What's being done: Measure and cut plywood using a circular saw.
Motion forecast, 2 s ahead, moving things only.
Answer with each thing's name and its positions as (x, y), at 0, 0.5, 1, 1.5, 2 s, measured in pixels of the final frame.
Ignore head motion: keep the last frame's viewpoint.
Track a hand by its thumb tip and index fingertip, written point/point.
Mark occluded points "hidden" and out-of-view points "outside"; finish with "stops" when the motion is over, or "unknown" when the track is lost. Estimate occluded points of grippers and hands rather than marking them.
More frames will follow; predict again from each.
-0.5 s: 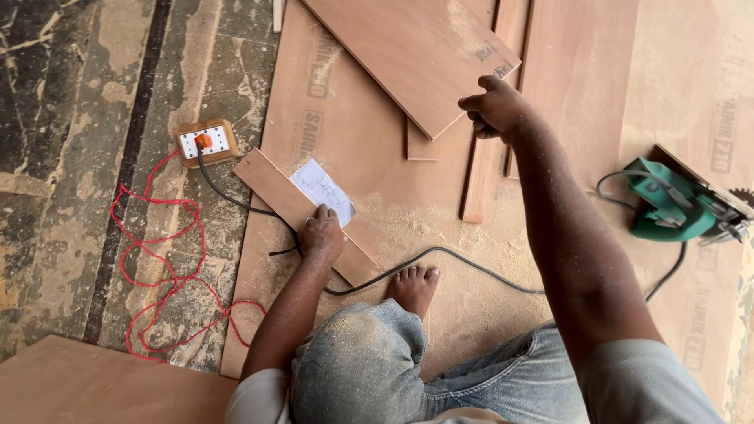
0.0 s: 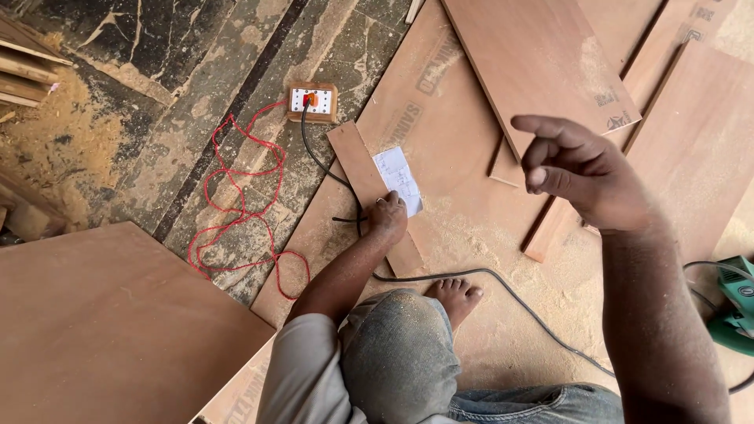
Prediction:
left hand: (394, 218)/(394, 200) (392, 228)/(392, 210) (401, 240)/(403, 222) (396, 230)/(401, 217) (403, 223)/(408, 211)
right hand: (534, 184)/(519, 132) (511, 315)/(516, 306) (457, 368)/(455, 345) (466, 357)/(469, 339) (470, 349)/(471, 332)

